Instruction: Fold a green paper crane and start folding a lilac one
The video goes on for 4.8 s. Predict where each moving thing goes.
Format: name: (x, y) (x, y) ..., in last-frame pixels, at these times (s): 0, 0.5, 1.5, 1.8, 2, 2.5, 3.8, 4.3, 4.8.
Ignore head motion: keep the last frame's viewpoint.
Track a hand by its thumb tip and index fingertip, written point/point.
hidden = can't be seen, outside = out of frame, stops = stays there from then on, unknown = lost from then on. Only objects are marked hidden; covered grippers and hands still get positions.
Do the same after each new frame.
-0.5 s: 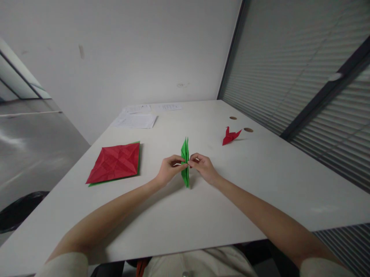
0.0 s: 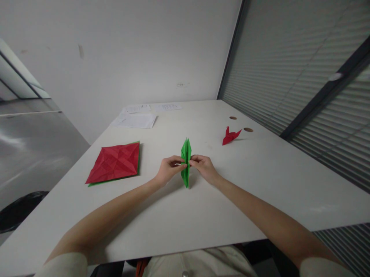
green origami paper crane: (186, 163) (185, 164) (184, 163) (184, 163) (184, 164) (186, 165) (182, 170) (184, 169) (181, 175)
right hand: (188, 161)/(189, 163) (187, 163)/(188, 158) (187, 162)/(189, 161) (187, 163)/(188, 164) (187, 163)/(190, 157) (186, 163)/(187, 161) (189, 162)/(193, 156) (191, 160)/(192, 157) (192, 158)/(190, 157)

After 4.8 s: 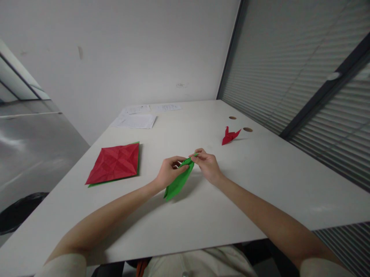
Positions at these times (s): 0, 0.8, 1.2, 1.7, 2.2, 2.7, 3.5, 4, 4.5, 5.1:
left hand: (189, 166)/(189, 163) (191, 165)/(188, 168) (190, 166)/(187, 170) (192, 168)/(187, 169) (190, 169)/(186, 171) (190, 169)/(185, 170) (192, 170)/(188, 170) (192, 167)/(188, 168) (192, 168)/(189, 169) (191, 173)/(187, 173)
right hand: (191, 158)/(189, 157) (189, 161)/(190, 162) (190, 160)/(193, 163) (188, 163)/(191, 164) (188, 166)/(191, 166) (188, 163)/(190, 156) (190, 157)/(192, 160) (187, 162)/(191, 165) (188, 161)/(194, 166) (193, 159)/(195, 161)

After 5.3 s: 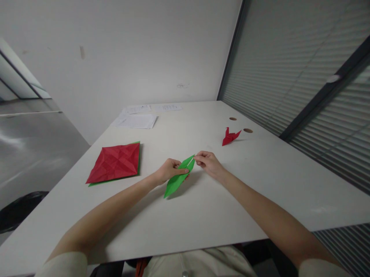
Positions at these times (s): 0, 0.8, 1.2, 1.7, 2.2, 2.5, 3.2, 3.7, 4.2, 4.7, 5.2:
green origami paper crane: (180, 175) (181, 174) (184, 171) (186, 172) (184, 165) (188, 162) (187, 162) (187, 165) (186, 166) (186, 171) (185, 171)
left hand: (191, 171)/(188, 173) (189, 165)/(188, 170) (191, 172)/(190, 173) (188, 165)/(184, 156) (183, 160)/(185, 156) (185, 166)/(187, 158) (187, 163)/(182, 149) (187, 159)/(188, 164) (186, 159)/(184, 167) (184, 155)/(183, 165) (184, 156)/(180, 167)
right hand: (193, 157)/(197, 160) (187, 165)/(191, 168) (187, 163)/(192, 165) (187, 164)/(189, 164) (189, 166)/(185, 163) (191, 165)/(188, 159) (189, 161)/(193, 155) (187, 163)/(188, 161) (186, 163)/(188, 162) (184, 168)/(190, 168) (184, 166)/(187, 173)

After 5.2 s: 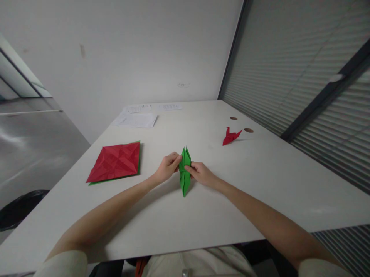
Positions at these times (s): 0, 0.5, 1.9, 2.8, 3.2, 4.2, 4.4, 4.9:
green origami paper crane: (185, 172) (185, 173) (185, 178) (188, 184) (188, 183) (187, 183) (188, 182) (187, 179)
left hand: (184, 157)/(180, 167) (185, 157)/(181, 166) (186, 158)/(189, 163) (186, 159)/(189, 163) (185, 156)/(188, 161) (186, 159)/(186, 168) (184, 157)/(187, 165) (186, 154)/(189, 161)
right hand: (184, 166)/(187, 173) (185, 165)/(189, 174) (180, 177)/(184, 183) (178, 181)/(178, 187) (179, 178)/(179, 185) (178, 179)/(179, 187) (180, 179)/(182, 187) (179, 176)/(180, 184)

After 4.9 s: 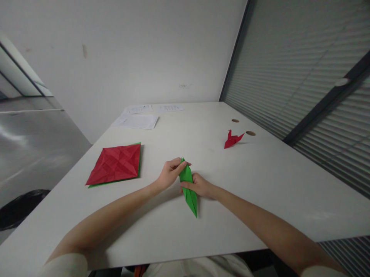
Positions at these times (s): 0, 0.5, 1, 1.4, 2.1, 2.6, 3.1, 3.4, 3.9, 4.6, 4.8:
green origami paper crane: (188, 187) (187, 184) (186, 182) (183, 182) (184, 178) (185, 177) (184, 176) (185, 174) (187, 173) (184, 168) (181, 167)
left hand: (187, 162)/(190, 168) (189, 165)/(186, 177) (187, 171)/(183, 178) (183, 170)/(180, 178) (181, 165)/(180, 176) (182, 167)/(180, 175) (183, 172)/(181, 176) (183, 170)/(180, 175) (187, 169)/(182, 174) (188, 168)/(187, 166) (184, 161)/(183, 163)
right hand: (180, 184)/(181, 191) (180, 180)/(180, 188) (178, 179)/(179, 187) (176, 179)/(176, 187) (179, 171)/(178, 185) (181, 171)/(180, 182) (184, 172)/(185, 183) (183, 169)/(186, 180) (186, 169)/(192, 179) (183, 178)/(185, 179) (188, 176)/(181, 173)

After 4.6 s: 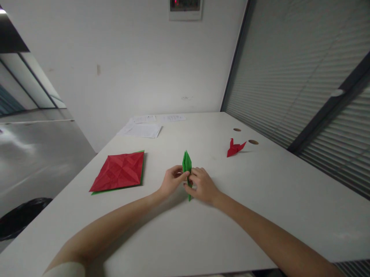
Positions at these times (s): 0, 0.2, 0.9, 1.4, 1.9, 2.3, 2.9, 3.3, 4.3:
green origami paper crane: (187, 174) (184, 172) (187, 176) (191, 177) (191, 167) (191, 168) (191, 170) (191, 171) (187, 179)
left hand: (190, 173)/(190, 171) (187, 166)/(186, 169) (187, 170)/(188, 170) (189, 179)/(192, 176) (189, 178)/(190, 176) (192, 179)/(188, 178) (192, 175)/(192, 178) (192, 174)/(190, 178) (189, 168)/(189, 175)
right hand: (186, 184)/(188, 185) (191, 181)/(184, 178) (190, 174)/(187, 172) (195, 177)/(192, 174) (196, 177)/(193, 175) (193, 177)/(194, 177) (192, 177)/(192, 178) (192, 176)/(193, 183) (188, 182)/(190, 191)

